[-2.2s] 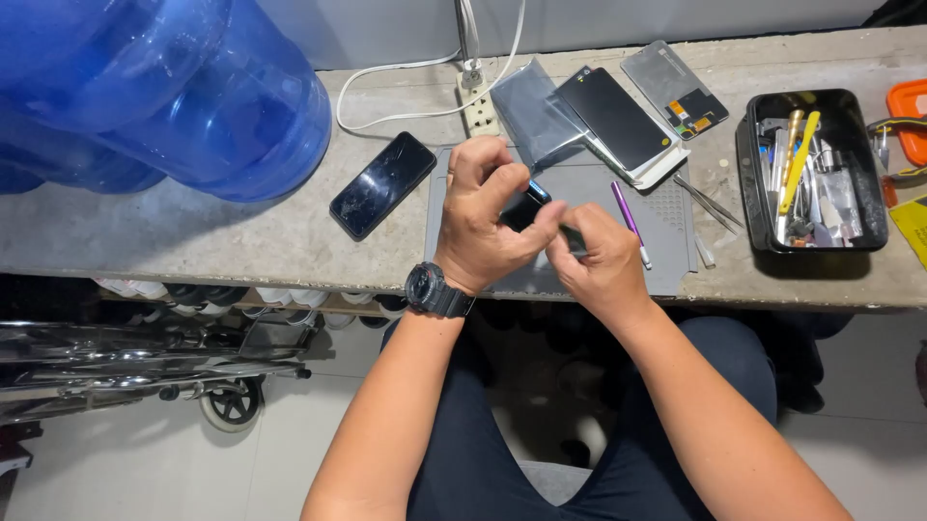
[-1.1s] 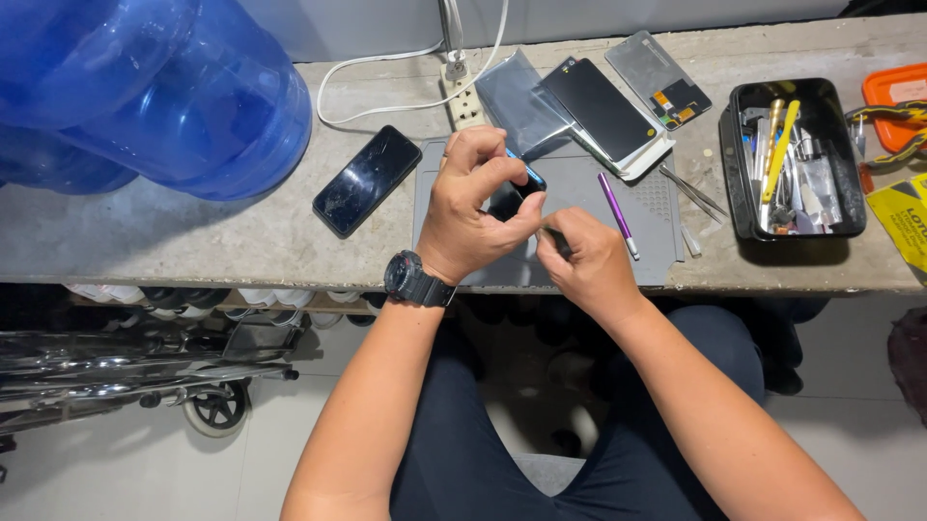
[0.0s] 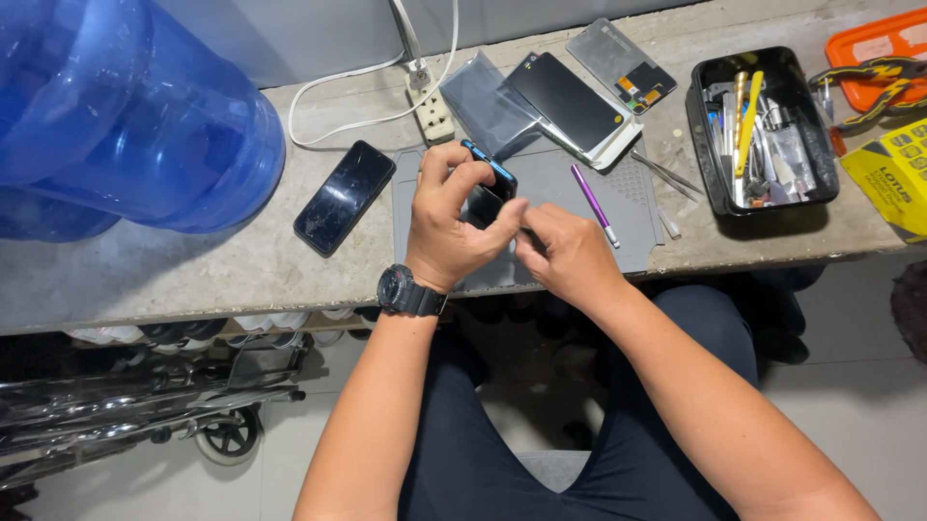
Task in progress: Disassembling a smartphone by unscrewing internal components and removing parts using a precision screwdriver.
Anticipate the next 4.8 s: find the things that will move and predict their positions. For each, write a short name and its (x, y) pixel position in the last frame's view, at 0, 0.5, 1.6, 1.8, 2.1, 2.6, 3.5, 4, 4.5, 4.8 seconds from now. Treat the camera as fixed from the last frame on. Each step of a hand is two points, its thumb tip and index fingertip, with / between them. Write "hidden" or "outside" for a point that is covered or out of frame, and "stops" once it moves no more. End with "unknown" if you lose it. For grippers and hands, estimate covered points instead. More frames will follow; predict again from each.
smartphone body: (488, 190) (488, 188) (486, 185) (482, 178) (472, 179) (478, 186) (447, 169) (469, 178) (464, 170) (479, 167)
blue phone back cover: (495, 185) (495, 183) (493, 182) (489, 175) (479, 175) (485, 181) (456, 171) (475, 174) (476, 166) (491, 163)
clear plastic pry card with green stripe: (529, 236) (525, 233) (520, 236) (515, 231) (512, 233) (513, 240) (527, 205) (522, 197) stops
left hand: (517, 197)/(491, 185) (515, 196)/(490, 183) (509, 196)/(483, 181) (508, 190)/(480, 168) (502, 189)/(466, 167) (504, 198)/(475, 180) (473, 161)/(432, 155) (453, 162)/(444, 124) (447, 184)/(462, 133) (473, 183)/(484, 135)
right hand: (519, 233)/(522, 237) (518, 232)/(517, 234) (520, 236)/(522, 240) (517, 238)/(519, 239) (513, 237)/(518, 240) (511, 242)/(523, 250) (527, 219)/(528, 176) (514, 178)/(488, 143) (470, 210)/(474, 148) (481, 207)/(496, 127)

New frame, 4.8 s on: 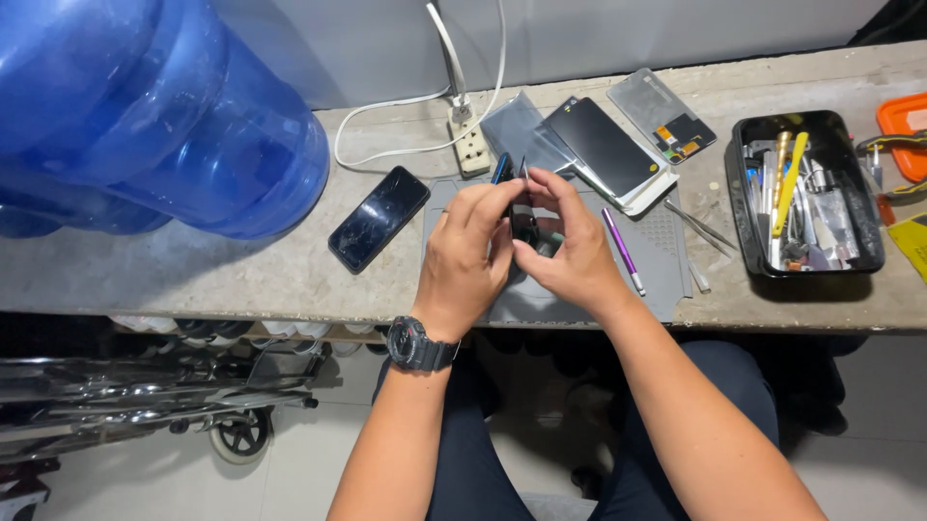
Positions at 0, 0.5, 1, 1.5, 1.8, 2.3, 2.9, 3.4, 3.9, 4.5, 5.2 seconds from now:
smartphone body: (511, 207) (495, 210) (490, 222) (486, 218) (496, 221) (497, 214) (495, 216) (501, 212) (505, 208) (503, 208) (492, 216)
blue phone back cover: (524, 204) (507, 208) (501, 218) (496, 214) (506, 214) (509, 206) (519, 197) (520, 208) (521, 201) (519, 193) (511, 210)
left hand: (505, 222)/(520, 179) (513, 241)/(491, 156) (494, 228)/(443, 175) (491, 220)/(441, 172) (516, 229)/(462, 166) (516, 222)/(461, 160) (518, 221)/(462, 165) (532, 220)/(464, 160) (536, 224)/(473, 155) (531, 217)/(462, 157) (502, 220)/(450, 156)
right hand: (510, 244)/(532, 170) (519, 257)/(530, 183) (532, 234)/(531, 216) (526, 236)/(520, 226) (534, 241)/(532, 222) (542, 233)/(528, 226) (548, 226)/(547, 225) (563, 232)/(553, 220) (550, 239)/(541, 232) (552, 228)/(551, 226) (555, 249)/(547, 225)

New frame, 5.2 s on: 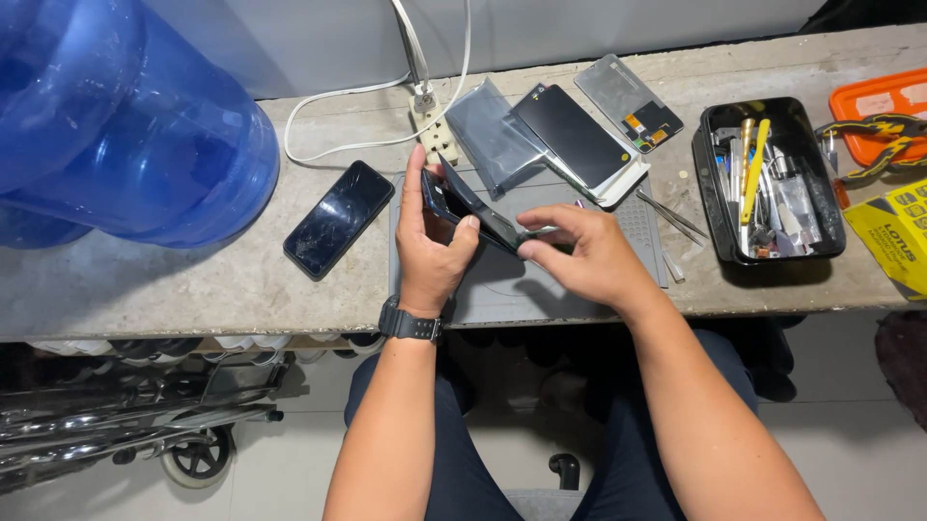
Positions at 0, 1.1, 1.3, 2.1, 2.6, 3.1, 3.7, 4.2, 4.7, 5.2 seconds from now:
blue phone back cover: (481, 207) (478, 193) (475, 190) (466, 182) (468, 191) (457, 194) (473, 199) (464, 199) (474, 196) (471, 194)
left hand: (472, 218)/(413, 151) (474, 204)/(408, 146) (476, 201)/(401, 147) (503, 212)/(401, 153) (488, 210)/(416, 152) (478, 211)/(411, 152) (490, 210)/(431, 164) (480, 208)/(421, 165) (482, 200)/(426, 162) (477, 199)/(438, 172)
right hand: (528, 247)/(519, 222) (519, 228)/(514, 222) (516, 225)/(514, 220) (513, 226)/(504, 221) (505, 252)/(508, 219) (499, 243)/(493, 229) (526, 230)/(521, 228) (509, 238)/(509, 229) (521, 228)/(510, 224) (527, 217)/(519, 216)

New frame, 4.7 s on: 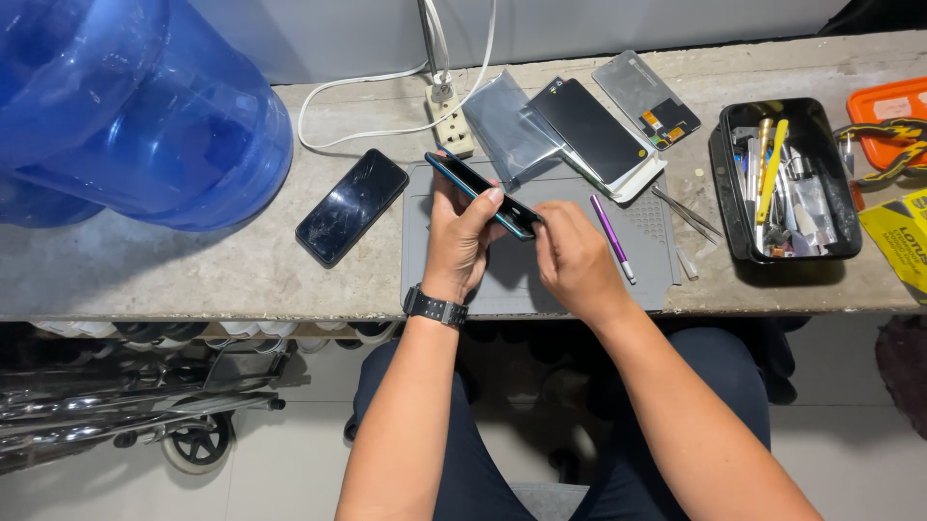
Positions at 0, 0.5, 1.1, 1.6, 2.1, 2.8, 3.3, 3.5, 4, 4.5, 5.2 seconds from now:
smartphone body: (479, 197) (479, 200) (477, 201) (476, 201) (483, 204) (449, 207) (489, 224) stops
blue phone back cover: (491, 187) (488, 185) (484, 188) (484, 187) (494, 185) (448, 205) (492, 224) (499, 223) (508, 226) (510, 214) (666, 138)
left hand: (500, 190)/(442, 152) (494, 189)/(454, 163) (491, 191)/(464, 166) (490, 196)/(466, 167) (492, 199)/(474, 169) (449, 198)/(452, 143) (504, 211)/(502, 176) (510, 209)/(507, 180) (517, 214)/(511, 195) (525, 208)/(518, 198) (517, 204)/(500, 191)
right hand: (538, 220)/(527, 216) (545, 209)/(535, 208) (540, 209)/(531, 207) (545, 214)/(533, 207) (556, 208)/(546, 204) (536, 235)/(525, 213) (532, 216)/(522, 205) (524, 217)/(523, 191) (530, 207)/(523, 190) (538, 198)/(535, 182) (698, 135)/(701, 129)

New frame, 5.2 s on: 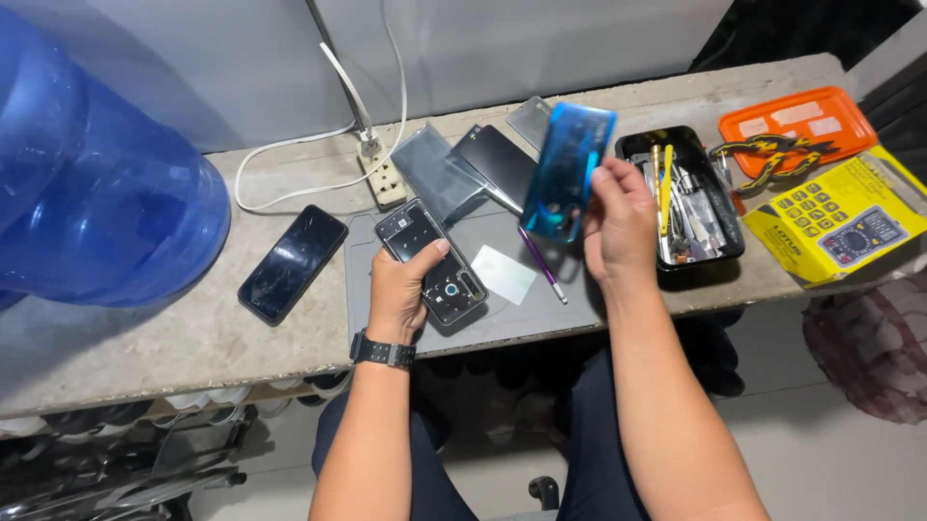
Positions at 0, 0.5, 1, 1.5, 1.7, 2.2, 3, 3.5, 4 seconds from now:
blue phone back cover: (569, 172) (636, 144) (618, 125) (550, 120) (549, 136) stops
left hand: (450, 244)/(434, 233) (431, 234)/(431, 234) (405, 220)/(425, 233) (393, 220)/(426, 230) (385, 223)/(424, 226) (390, 235)/(421, 228) (368, 239)/(417, 221) (367, 240)/(416, 225) (368, 236)/(411, 240)
right hand: (597, 167)/(600, 162) (660, 155)/(666, 149) (661, 122)/(660, 111) (558, 130)/(554, 123) (550, 146)/(547, 142) (457, 266)/(450, 240) (455, 247)/(446, 235) (456, 247)/(445, 239) (459, 277)/(450, 262)

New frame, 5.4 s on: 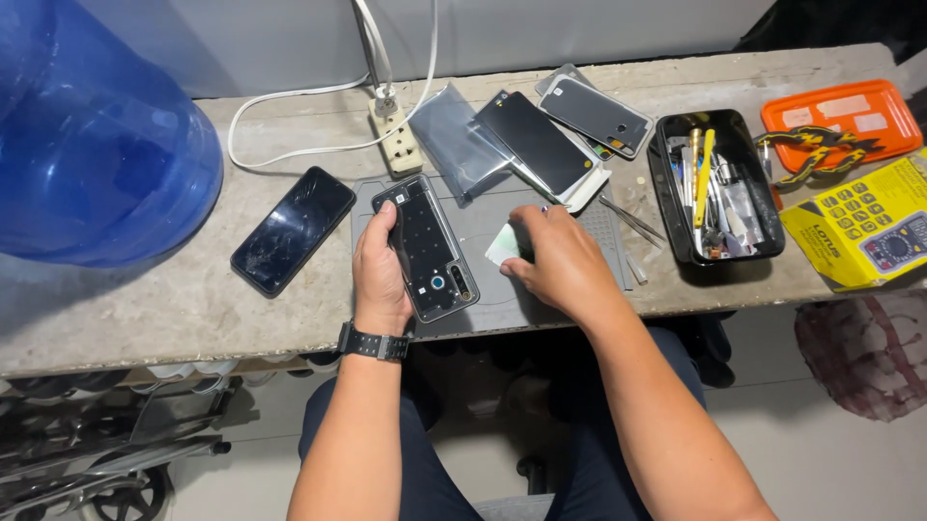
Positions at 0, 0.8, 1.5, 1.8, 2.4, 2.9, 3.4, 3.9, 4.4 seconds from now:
smartphone body: (426, 249) (433, 253) (428, 255) (426, 256) (422, 257) (434, 259) (464, 230) (481, 261) (484, 276)
clear plastic pry card with green stripe: (505, 246) (598, 74) (471, 135) (454, 149) (426, 150) (437, 158) stops
gray anti-static bag: (459, 140) (459, 140) (453, 138) (453, 136) (423, 127) (427, 140) stops
left hand: (398, 199)/(406, 218) (403, 203)/(414, 221) (404, 202)/(417, 222) (402, 204)/(415, 219) (397, 205)/(409, 222) (425, 220)/(425, 212) (443, 234)/(427, 195) (488, 298)/(490, 231) (489, 313)/(487, 266)
right hand: (511, 268)/(517, 220) (604, 78)/(600, 68) (486, 111)/(485, 115) (474, 137)/(476, 144) (443, 131)/(448, 134) (467, 194)/(458, 175) (513, 222)/(508, 190) (517, 228)/(510, 213) (578, 263)/(568, 246)

